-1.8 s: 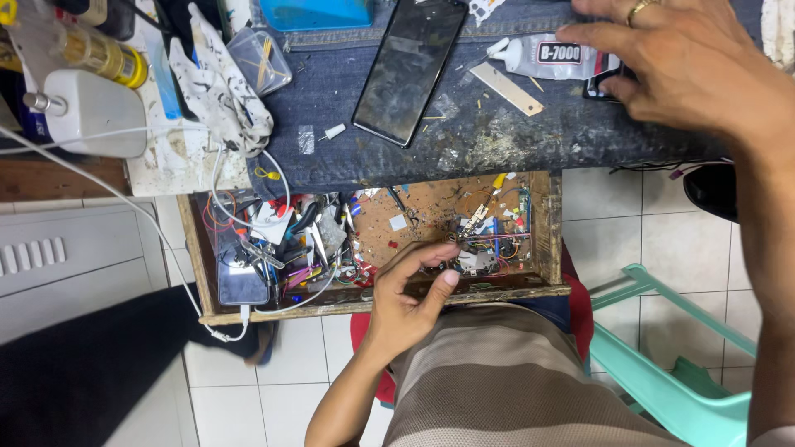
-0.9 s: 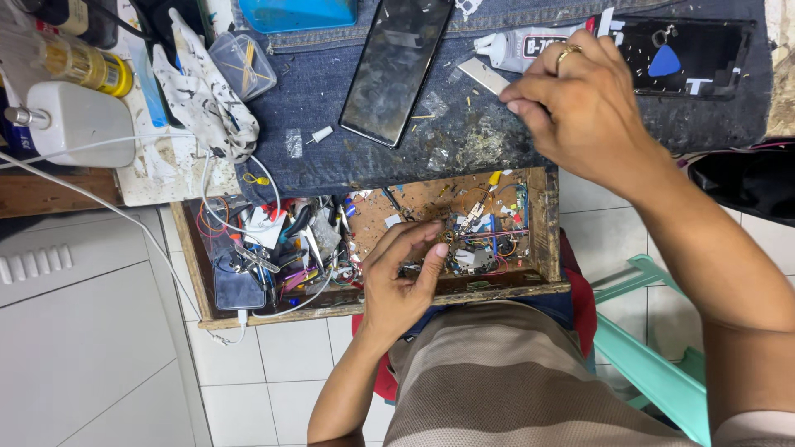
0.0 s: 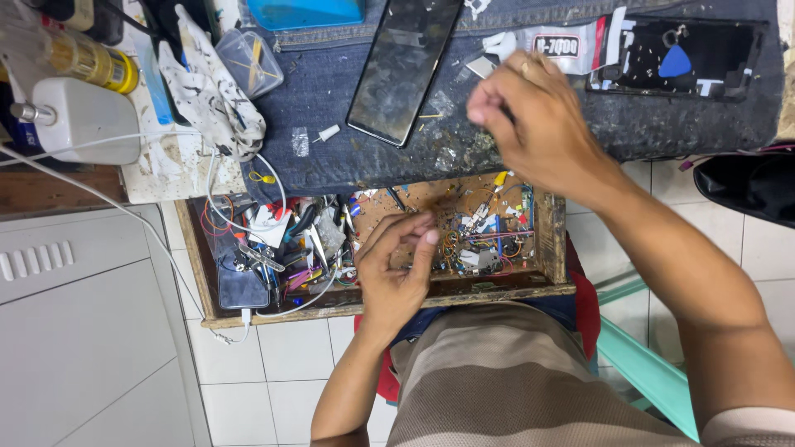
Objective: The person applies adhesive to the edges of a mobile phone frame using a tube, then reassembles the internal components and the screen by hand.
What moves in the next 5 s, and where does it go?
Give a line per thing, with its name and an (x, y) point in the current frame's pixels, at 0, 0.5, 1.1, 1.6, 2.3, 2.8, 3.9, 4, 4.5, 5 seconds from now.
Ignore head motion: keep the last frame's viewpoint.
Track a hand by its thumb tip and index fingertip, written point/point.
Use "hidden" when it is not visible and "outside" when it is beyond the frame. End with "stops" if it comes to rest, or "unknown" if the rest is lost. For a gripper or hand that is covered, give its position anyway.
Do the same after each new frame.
black smartphone with open back: (402, 67) (402, 67) (402, 67) (402, 67) (414, 39) (387, 41) (426, 180) stops
B-7000 glue tube: (555, 48) (555, 48) (555, 48) (555, 48) (561, 45) (541, 46) (525, 188) (512, 200) (508, 210) (510, 211)
short toothpick piece: (479, 153) (482, 216) (476, 214) (504, 118) hidden hidden hidden hidden hidden hidden
left hand: (433, 230)/(430, 213) (479, 222)/(472, 210) (473, 219)/(466, 211) (433, 181)/(435, 191) (425, 87)/outside (413, 78)/outside (467, 198)/(364, 144) (470, 199)/(354, 147) stops
right hand: (479, 110)/(484, 108) (483, 209)/(490, 207) (478, 209)/(491, 202) (524, 117)/(523, 114) (617, 65)/(589, 15) (573, 39)/(567, 31) (508, 192)/(517, 164) (502, 203)/(515, 175) (495, 210)/(507, 188) (494, 207)/(507, 190)

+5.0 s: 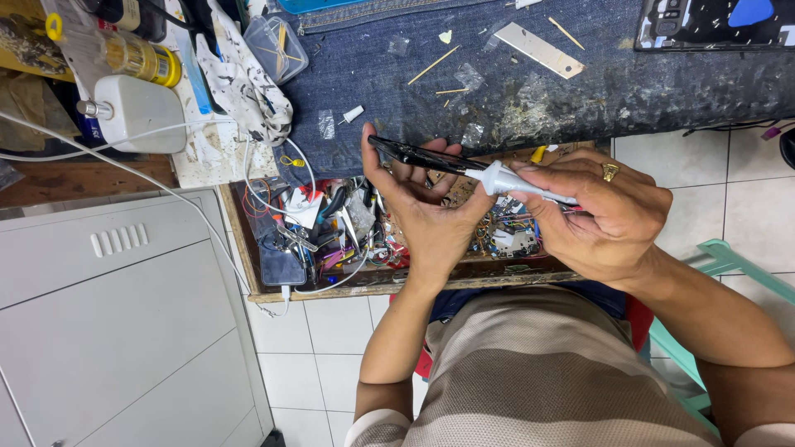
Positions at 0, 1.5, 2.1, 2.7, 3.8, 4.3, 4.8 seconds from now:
black smartphone with open back: (447, 164) (447, 163) (447, 163) (447, 163) (447, 163) (448, 163) (470, 181)
B-7000 glue tube: (524, 186) (522, 187) (523, 189) (524, 191) (527, 194) (530, 194) (598, 93)
left hand: (495, 182)/(374, 129) (496, 184)/(374, 129) (496, 183)/(373, 129) (494, 181)/(374, 129) (495, 183)/(375, 129) (492, 181)/(374, 129) (504, 203)/(397, 123)
right hand: (517, 183)/(528, 165) (515, 186)/(528, 168) (521, 190)/(529, 170) (526, 190)/(530, 169) (533, 189)/(535, 169) (527, 191)/(536, 169) (566, 103)/(617, 44)

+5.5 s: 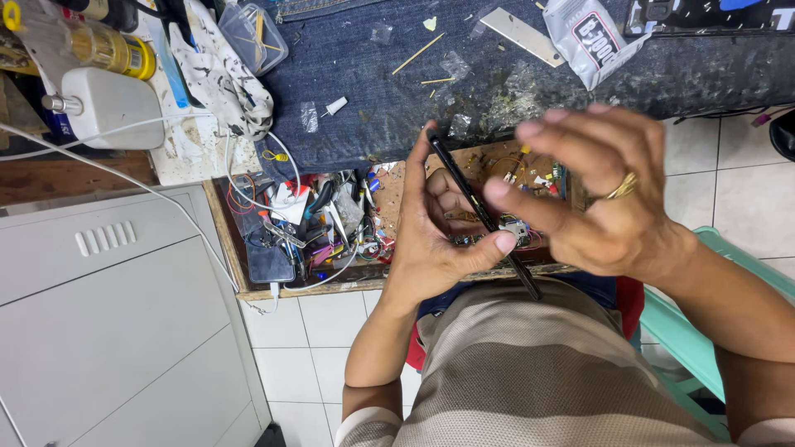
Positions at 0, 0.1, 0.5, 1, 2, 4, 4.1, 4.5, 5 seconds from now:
black smartphone with open back: (482, 214) (483, 216) (398, 77) (410, 138) (451, 227) hidden (384, 34) (438, 133) (448, 132)
B-7000 glue tube: (589, 40) (589, 40) (589, 40) (589, 40) (589, 40) (589, 40) (589, 40) (589, 40) (569, 33)
left hand: (511, 240)/(428, 127) (510, 244)/(429, 128) (434, 130)/(341, 39) (443, 179)/(362, 94) (349, 232)/(437, 156) (394, 218)/(366, 203) (384, 217)/(339, 202) (419, 151)/(355, 101) (419, 151)/(363, 104)
right hand: (534, 191)/(490, 173) (529, 181)/(489, 165) (546, 185)/(531, 173) (531, 212)/(543, 196) (498, 252)/(493, 224) unknown

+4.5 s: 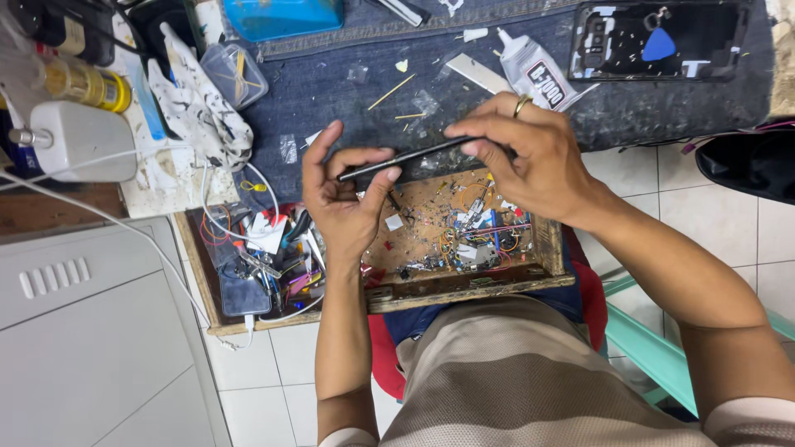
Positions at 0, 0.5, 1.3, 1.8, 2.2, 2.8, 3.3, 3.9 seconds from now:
black smartphone with open back: (416, 154) (423, 154) (459, 248) (473, 214) (462, 199) (456, 195) stops
B-7000 glue tube: (538, 75) (527, 71) (400, 130) (400, 130) (406, 121) (417, 134) stops
small white glue cap with pin: (312, 138) (312, 138) (312, 138) (304, 115) (331, 99) (388, 64) stops
left hand: (397, 171)/(336, 123) (396, 171)/(345, 126) (425, 254)/(413, 223) (450, 218)/(413, 137) (448, 203)/(408, 119) (448, 202)/(416, 131) stops
right hand: (457, 142)/(447, 129) (529, 74)/(550, 51) (461, 34)/(462, 16) (310, 115)/(301, 101) unknown

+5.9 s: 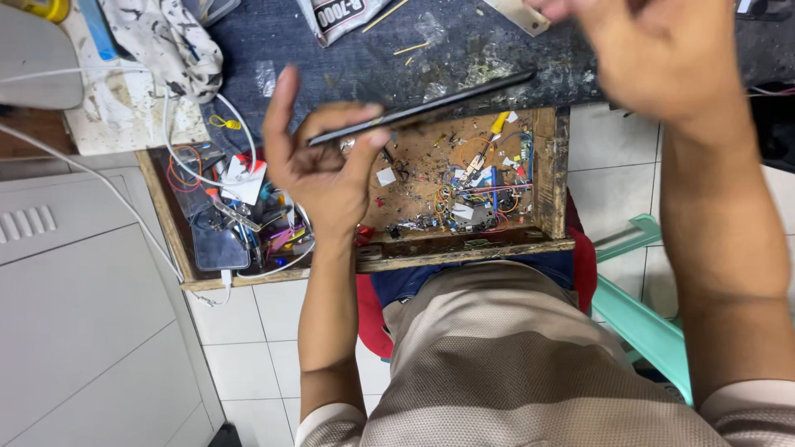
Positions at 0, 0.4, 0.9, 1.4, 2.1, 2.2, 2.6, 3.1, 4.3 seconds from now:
black smartphone with open back: (422, 108) (481, 68) (484, 66) (486, 73) (482, 80) (483, 78) (478, 82) (474, 82) (420, 88)
left hand: (386, 131)/(294, 79) (438, 87)/(391, 29) (368, 81)/(402, 48) (369, 71)/(414, 57) (375, 74)/(416, 67) (375, 74)/(416, 67) (375, 78)/(421, 70) (373, 80)/(424, 72) (440, 153)/(393, 6)
right hand: (585, 29)/(569, 18) (604, 46)/(573, 43) (603, 52)/(575, 53) (601, 62)/(576, 59) (591, 61)/(575, 59) (589, 61)/(574, 57) (541, 84)/(564, 64) (542, 86)/(563, 71) (505, 134)/(506, 128)

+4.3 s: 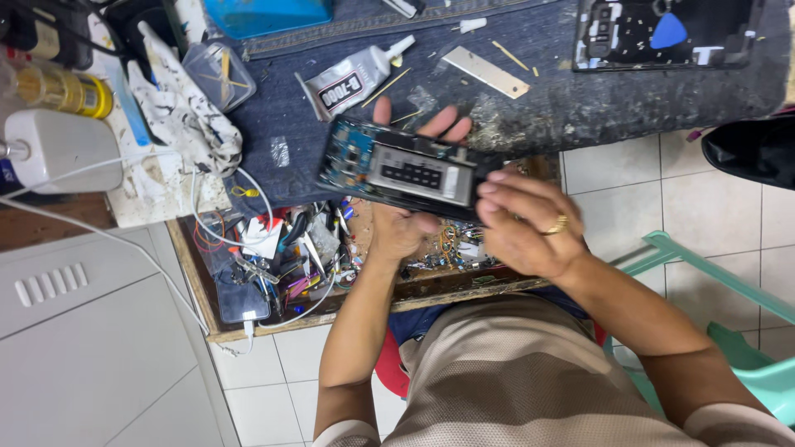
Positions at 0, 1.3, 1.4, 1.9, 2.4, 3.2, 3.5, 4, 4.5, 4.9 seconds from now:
black smartphone with open back: (407, 170) (334, 129) (337, 129) (347, 128) (343, 128) (346, 128) stops
thin silver metal strip: (401, 6) hidden hidden (418, 160) (409, 179) (408, 202) (395, 205) (386, 207) (380, 204) (375, 202)
left hand: (427, 229)/(381, 102) (299, 162)/(357, 101) (302, 161)/(359, 103) (367, 157)/(373, 107) (364, 153)/(370, 106) (392, 169)/(372, 117) (388, 169)/(373, 116) (383, 171)/(372, 116) (373, 168)/(375, 116) (362, 164)/(377, 116)
right hand: (487, 200)/(486, 199) outside outside (453, 165)/(463, 154) (449, 213)/(447, 201) (421, 223)/(416, 194) (408, 217)/(404, 196) (400, 219)/(395, 198) (392, 215)/(385, 193) (388, 211)/(378, 187)

